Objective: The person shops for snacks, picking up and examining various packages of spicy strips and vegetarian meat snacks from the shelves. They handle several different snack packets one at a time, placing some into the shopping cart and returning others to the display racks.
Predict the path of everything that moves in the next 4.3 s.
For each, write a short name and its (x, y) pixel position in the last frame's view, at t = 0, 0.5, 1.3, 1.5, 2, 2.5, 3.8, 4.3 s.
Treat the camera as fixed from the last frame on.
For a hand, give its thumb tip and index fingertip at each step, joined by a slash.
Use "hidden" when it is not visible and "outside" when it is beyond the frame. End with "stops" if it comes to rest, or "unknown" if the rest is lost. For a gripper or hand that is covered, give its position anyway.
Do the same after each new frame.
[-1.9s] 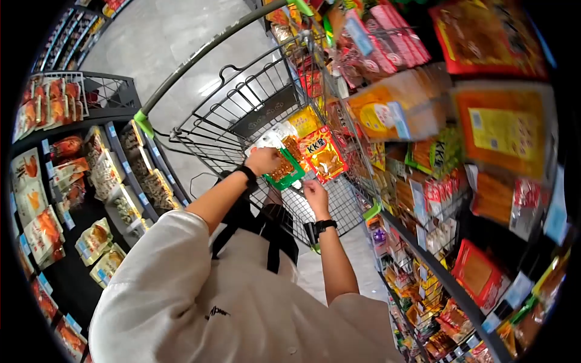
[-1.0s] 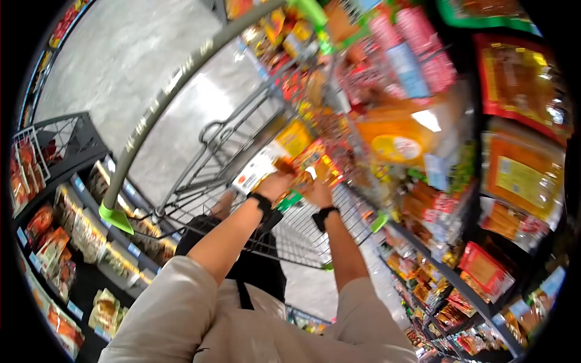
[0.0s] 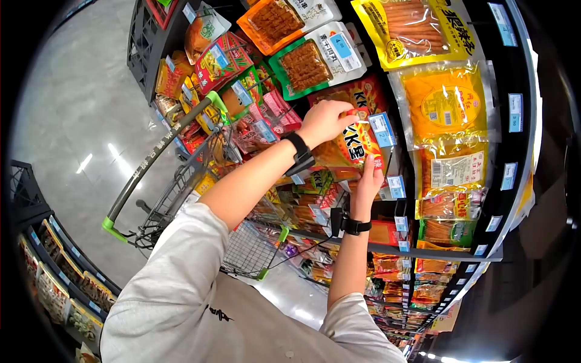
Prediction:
red KK snack packet: (350, 145) (345, 132) (375, 152) (375, 157) (370, 156) (350, 144) hidden (376, 140)
red KK snack packet: hidden (236, 213) (236, 213) (236, 213) (236, 213) (236, 213) (234, 216) (285, 270)
left hand: (358, 119)/(349, 116) (360, 108)/(352, 101) (353, 111)/(352, 106) (357, 112)/(353, 110) (348, 101)/(346, 94) (348, 99)/(347, 90) (227, 211)/(224, 209) (287, 269)/(284, 263)
right hand: (370, 156)/(364, 152) (376, 142)/(369, 137) (374, 144)/(361, 145) (372, 141)/(364, 137) (370, 141)/(365, 140) (287, 217)/(285, 215) (235, 232)/(233, 231) (289, 262)/(289, 248)

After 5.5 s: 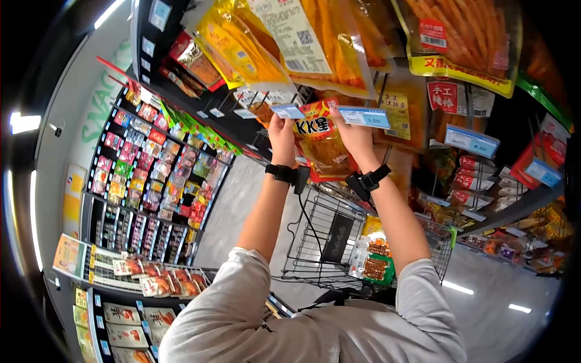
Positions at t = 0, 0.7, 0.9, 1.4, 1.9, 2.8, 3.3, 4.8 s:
red KK snack packet: (322, 141) (346, 110) stops
left hand: (291, 113)/(292, 110) (312, 85)/(309, 82) (297, 153)/(299, 146) (167, 294)/(172, 292) (153, 327)/(154, 328) (140, 321)/(138, 320) (140, 312)/(136, 309) (258, 252)/(256, 246)
right hand: (330, 115)/(337, 116) (381, 243)/(379, 237) (434, 294)/(433, 289) outside outside/(161, 355) (154, 359)/(139, 344) (154, 350)/(136, 331) (351, 303)/(355, 297)

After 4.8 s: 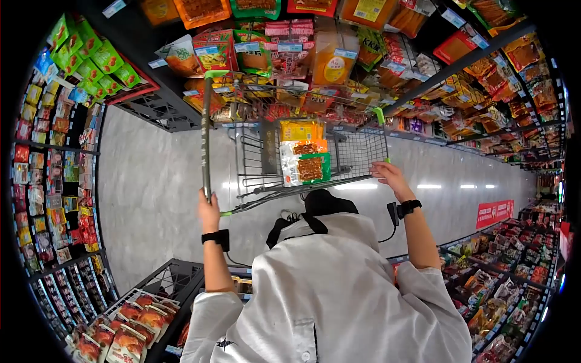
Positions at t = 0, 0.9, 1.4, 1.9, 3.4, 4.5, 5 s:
green and white snack packet: (306, 169) (277, 175) (287, 160) (285, 79) (273, 2) outside outside
wire shopping cart with green corners: (300, 152) (260, 157) (264, 154) (229, 156) stops
left hand: (213, 195)/(204, 190) (172, 194)/(170, 200) (169, 197)/(166, 205) (199, 87)/(198, 77) outside (217, 150)/(221, 148) (237, 167)/(243, 169)
right hand: (378, 167)/(373, 164) (274, 168)/(276, 162) (297, 150)/(300, 150) (292, 70)/(293, 74) outside (254, 141)/(254, 143) (244, 164)/(245, 159)

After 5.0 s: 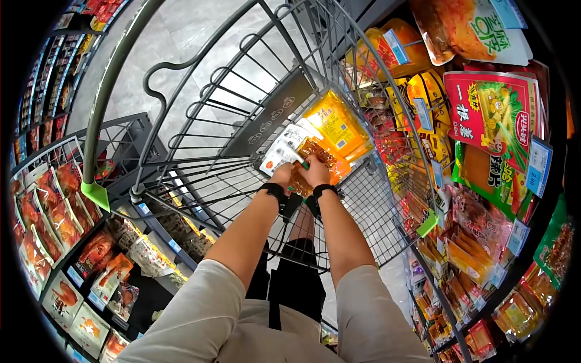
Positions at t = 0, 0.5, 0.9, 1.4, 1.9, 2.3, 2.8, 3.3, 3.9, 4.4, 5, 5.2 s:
green and white snack packet: (298, 171) (370, 236) outside hidden hidden hidden hidden hidden hidden hidden hidden hidden
orange and white snack packet: (315, 153) (315, 153) (315, 153) (315, 153) (315, 153) (315, 153) (315, 153) (315, 153) (304, 151) (377, 226) hidden hidden
left hand: (292, 164)/(293, 167) (363, 199)/(355, 150) unknown
right hand: (301, 166)/(310, 158) (392, 270)/(387, 259) outside unknown

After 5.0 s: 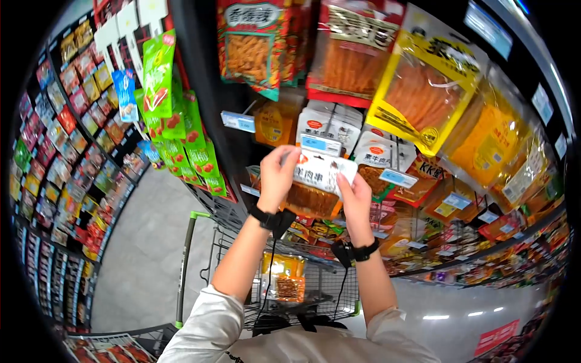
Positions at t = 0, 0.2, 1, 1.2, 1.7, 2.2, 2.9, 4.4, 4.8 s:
orange and white snack packet: (317, 184) (315, 172) (305, 179) (311, 169) (326, 154) (326, 154) (326, 154) (326, 154) hidden
orange and white snack packet: (284, 289) (284, 289) (284, 289) (284, 289) (284, 289) (284, 289) (282, 297) (314, 189) (314, 167)
left hand: (296, 152)/(296, 152) (302, 142)/(303, 140) (304, 138)/(300, 141) (312, 124)/(307, 125) (287, 208)/(286, 202) (260, 293)/(263, 294) (266, 293)/(269, 296) (301, 154)/(300, 151) (309, 134)/(305, 132)
right hand: (340, 176)/(336, 171) (347, 168)/(343, 164) (345, 207)/(342, 207) (345, 213)/(343, 207) (336, 263)/(330, 262) (286, 290)/(286, 288) (291, 290)/(293, 286) (343, 217)/(341, 220) (349, 224)/(344, 218)

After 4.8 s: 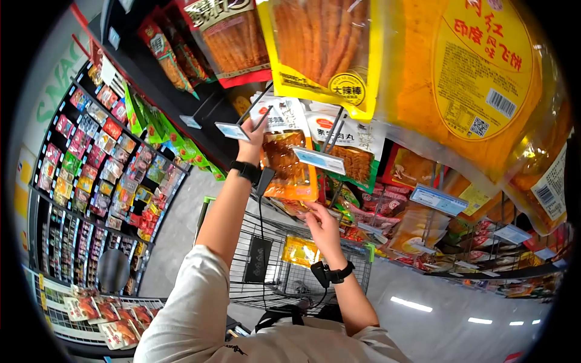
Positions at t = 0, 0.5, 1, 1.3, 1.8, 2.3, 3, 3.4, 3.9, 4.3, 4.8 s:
orange and white snack packet: (285, 150) (304, 139) stops
yellow snack packet: (301, 251) (301, 251) (301, 251) (305, 251) (280, 256) (229, 219) (223, 153) (229, 147) (240, 138) (240, 110) (246, 118)
left hand: (265, 117)/(265, 115) (253, 210)/(259, 211) (276, 267)/(281, 268) (280, 267)/(285, 268) (271, 263)/(279, 270) (193, 200)/(198, 198) (197, 132)/(203, 131) (202, 128)/(208, 127) (222, 134)/(212, 122) (246, 104)/(234, 91) (257, 228)/(262, 227)
right hand: (308, 214)/(306, 206) (307, 261)/(304, 260) (306, 260)/(310, 258) (311, 255)/(323, 254) (276, 261)/(280, 258) (246, 256)/(257, 246) (214, 139)/(224, 138) (228, 147)/(237, 146) (249, 152)/(252, 153) (258, 192)/(263, 182) (286, 268)/(287, 269)

